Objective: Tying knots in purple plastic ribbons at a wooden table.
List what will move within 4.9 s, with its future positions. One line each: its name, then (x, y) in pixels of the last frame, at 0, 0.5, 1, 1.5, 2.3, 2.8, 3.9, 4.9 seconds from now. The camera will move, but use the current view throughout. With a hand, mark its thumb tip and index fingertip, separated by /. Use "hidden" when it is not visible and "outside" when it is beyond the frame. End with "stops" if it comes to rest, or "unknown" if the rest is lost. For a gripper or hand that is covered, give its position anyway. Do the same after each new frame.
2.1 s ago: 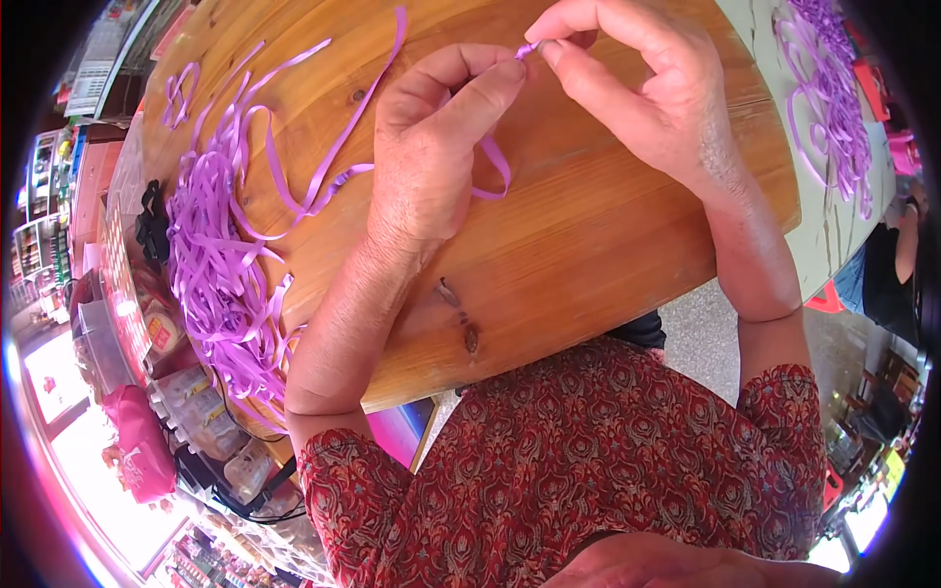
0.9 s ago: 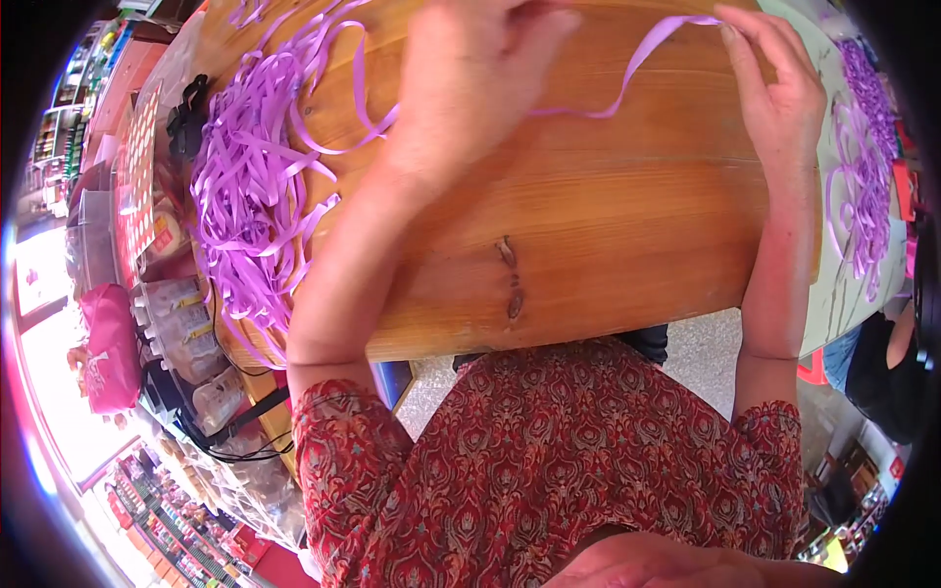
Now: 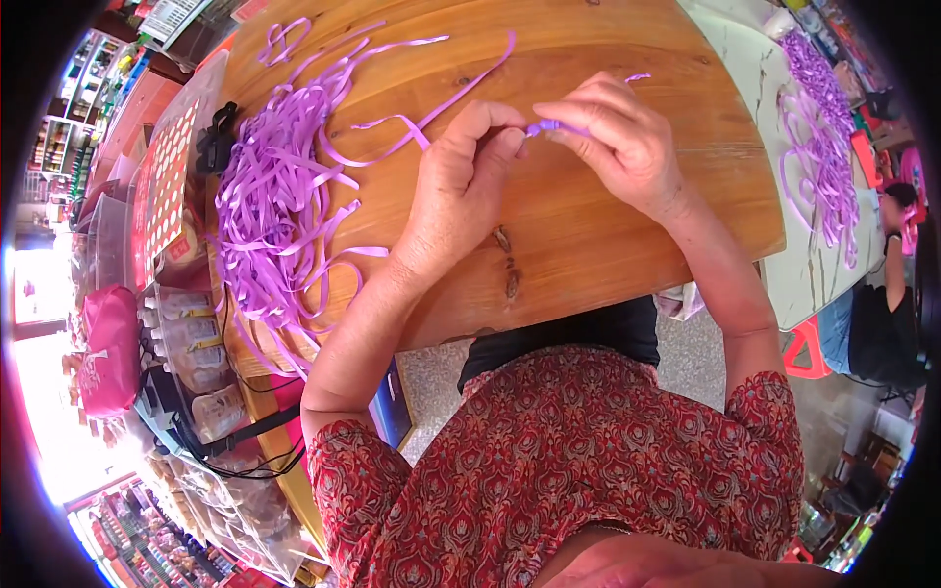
purple ribbon with small clasp: (541, 128) (557, 147) (610, 88) (583, 90) (593, 100) (577, 171) (551, 163) (550, 166)
left hand: (520, 140)/(521, 136) (539, 153)/(537, 145) (419, 137)/(415, 132) (297, 152)/(304, 148) (241, 155)/(251, 150) (484, 107)/(501, 101) (516, 106)/(538, 131) (534, 132)/(544, 126)
right hand: (554, 145)/(541, 107) (565, 148)/(552, 128) (769, 107)/(757, 91) (815, 140)/(811, 131) (819, 119)/(815, 102) (652, 114)/(630, 86) (569, 128)/(577, 118) (572, 129)/(561, 106)

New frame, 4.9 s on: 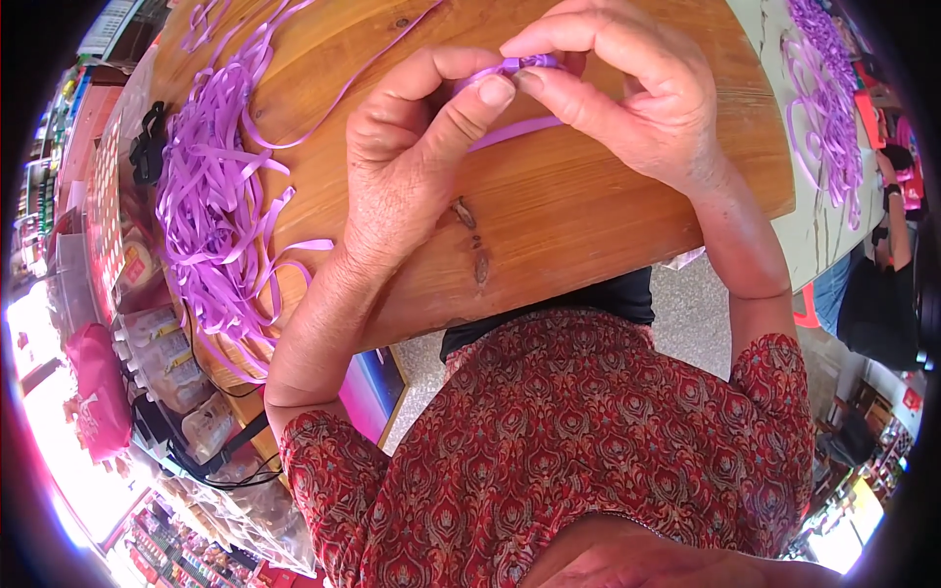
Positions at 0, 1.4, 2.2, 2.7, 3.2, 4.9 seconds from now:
purple ribbon with small clasp: (518, 128) (523, 122) (510, 124) (547, 120) (545, 99) (562, 135)
left hand: (492, 80)/(506, 71) (496, 102)/(498, 80) (504, 106)/(504, 95) (534, 139)/(527, 119) (525, 125)/(520, 112) (514, 119)/(500, 85)
right hand: (548, 75)/(530, 43) (551, 81)/(536, 44) (547, 106)/(549, 78) (576, 122)/(573, 82) (564, 135)/(555, 88) (532, 107)/(542, 103)

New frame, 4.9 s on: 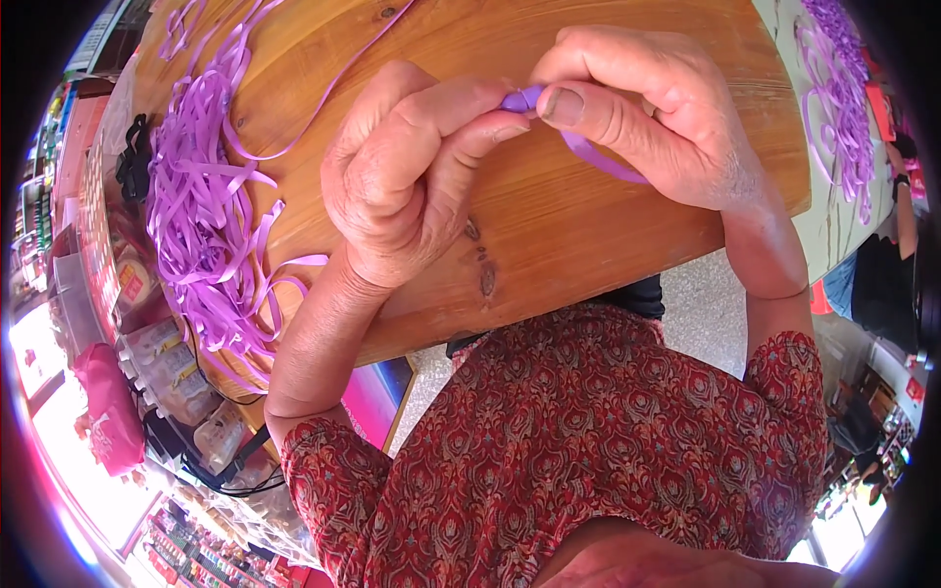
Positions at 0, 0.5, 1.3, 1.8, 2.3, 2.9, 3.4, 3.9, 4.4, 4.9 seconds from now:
purple ribbon with small clasp: (576, 144) (565, 145) (575, 146) (589, 159) (600, 159) (583, 107) (616, 127) (579, 172) (551, 84) (848, 119)
left hand: (520, 124)/(504, 88) (515, 101)/(507, 68) (500, 103)/(506, 80) (500, 111)/(505, 85) (530, 152)/(531, 123) (517, 154)/(543, 142) (518, 128)/(521, 99) (500, 112)/(496, 93) (389, 73)/(366, 24) (423, 86)/(428, 56)
right hand: (542, 113)/(553, 106) (525, 108)/(531, 95) (577, 153)/(549, 112) (526, 111)/(536, 102) (559, 119)/(571, 141) (556, 156)/(587, 155) (600, 48)/(595, 116) (523, 122)/(501, 73) outside unknown

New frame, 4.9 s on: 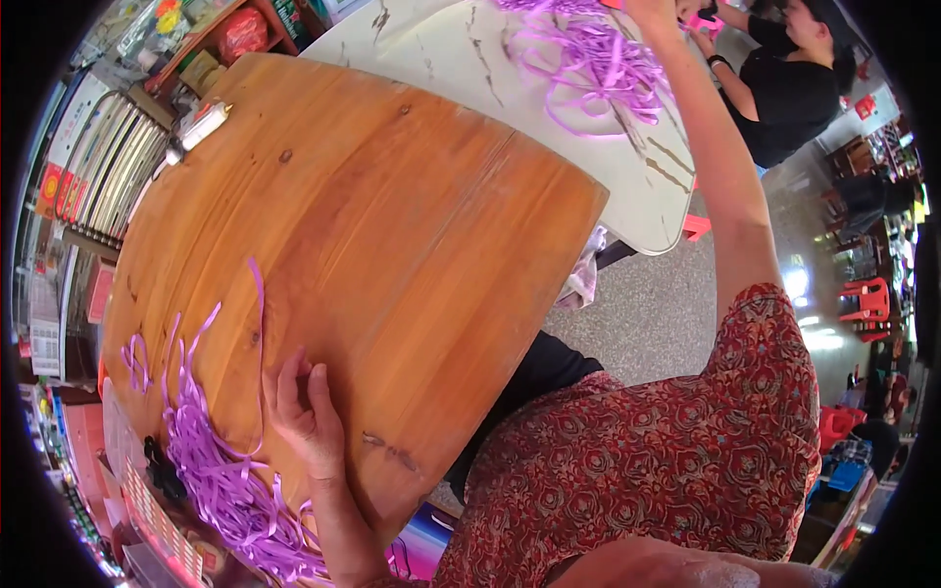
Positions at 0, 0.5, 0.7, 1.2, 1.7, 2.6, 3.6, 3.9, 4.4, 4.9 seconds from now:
purple ribbon with small clasp: (262, 375) (262, 375) (262, 375) (229, 366) (323, 426) (353, 376) (347, 396) (343, 399) (337, 405) (337, 370)
left hand: (310, 368)/(298, 350) (380, 364)/(365, 364) (405, 378)/(387, 375) (391, 377)/(369, 377) (393, 371)/(361, 352) (293, 329)/(302, 308) (262, 324)/(274, 322) (254, 330)/(260, 325) (271, 322)/(276, 320) (278, 267)/(281, 267)
right hand: outside (351, 177)/(333, 166) (270, 364)/(249, 358) (265, 304)/(267, 302) (404, 322)/(390, 320) (315, 315)/(289, 308) (264, 315)/(249, 318) (266, 329)/(243, 325) (275, 310)/(269, 307) (309, 218)/(293, 220)

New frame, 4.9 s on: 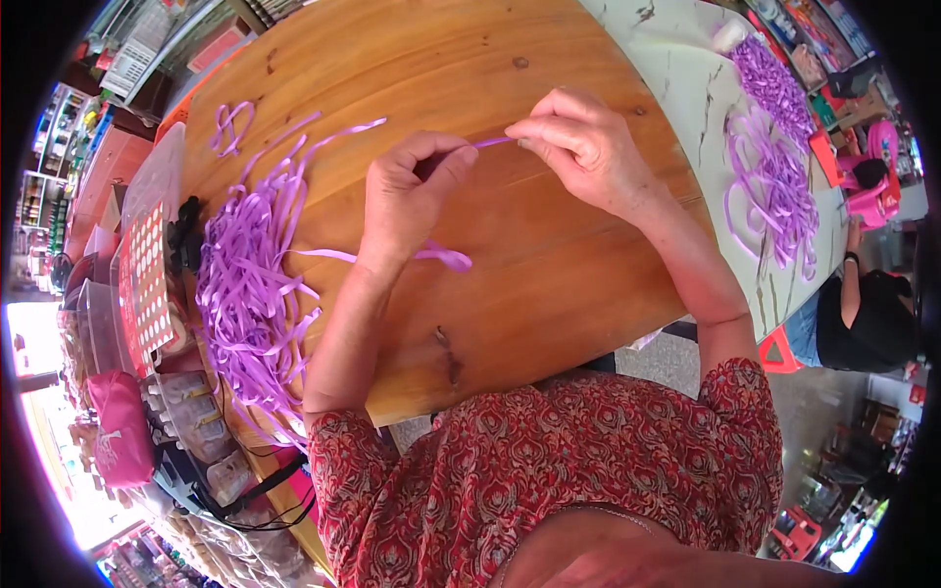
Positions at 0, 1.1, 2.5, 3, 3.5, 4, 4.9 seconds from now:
purple ribbon with small clasp: (448, 259) (495, 251) (494, 264) (505, 259) (512, 249) (509, 254) (504, 260)
left hand: (470, 153)/(470, 154) (521, 136)/(518, 124) (520, 145)/(516, 141) stops
right hand: (526, 140)/(516, 133) (532, 137)/(521, 115) (535, 144)/(534, 137) (543, 138)/(534, 141) (549, 125)/(543, 113) (555, 149)/(555, 142) (553, 134)/(546, 120)

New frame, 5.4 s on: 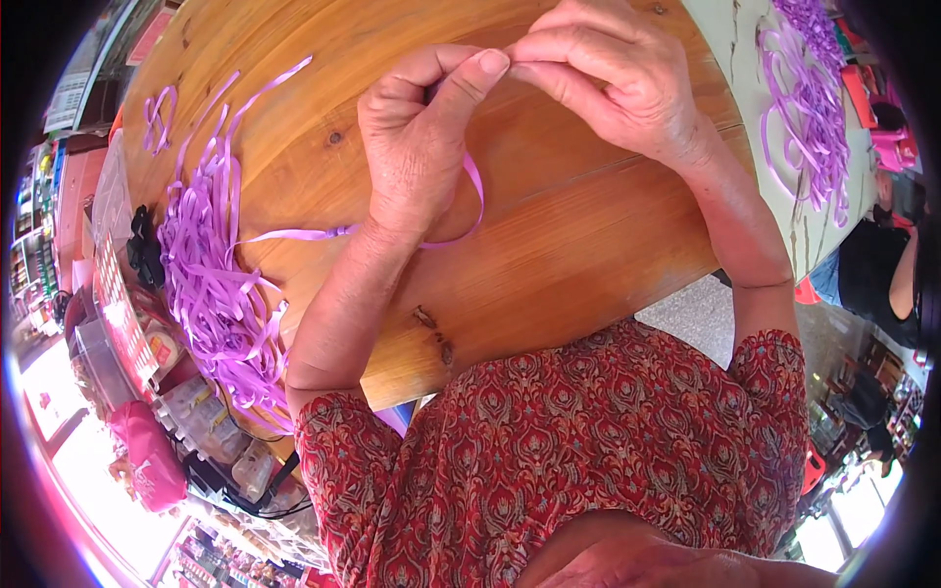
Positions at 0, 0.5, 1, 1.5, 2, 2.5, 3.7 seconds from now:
purple ribbon with small clasp: (470, 231) (361, 240) (513, 41) (530, 59) (402, 58) (423, 45) (463, 68)
left hand: (485, 65)/(492, 63) (515, 65)/(512, 33) (439, 169)/(423, 119) (357, 108)/(386, 124) outside (255, 16)/outside (470, 50)/(474, 53)
right hand: (518, 60)/(519, 41) (575, 22)/(562, 8) outside outside (428, 91)/(431, 22) (481, 44)/(463, 51) (639, 16)/outside

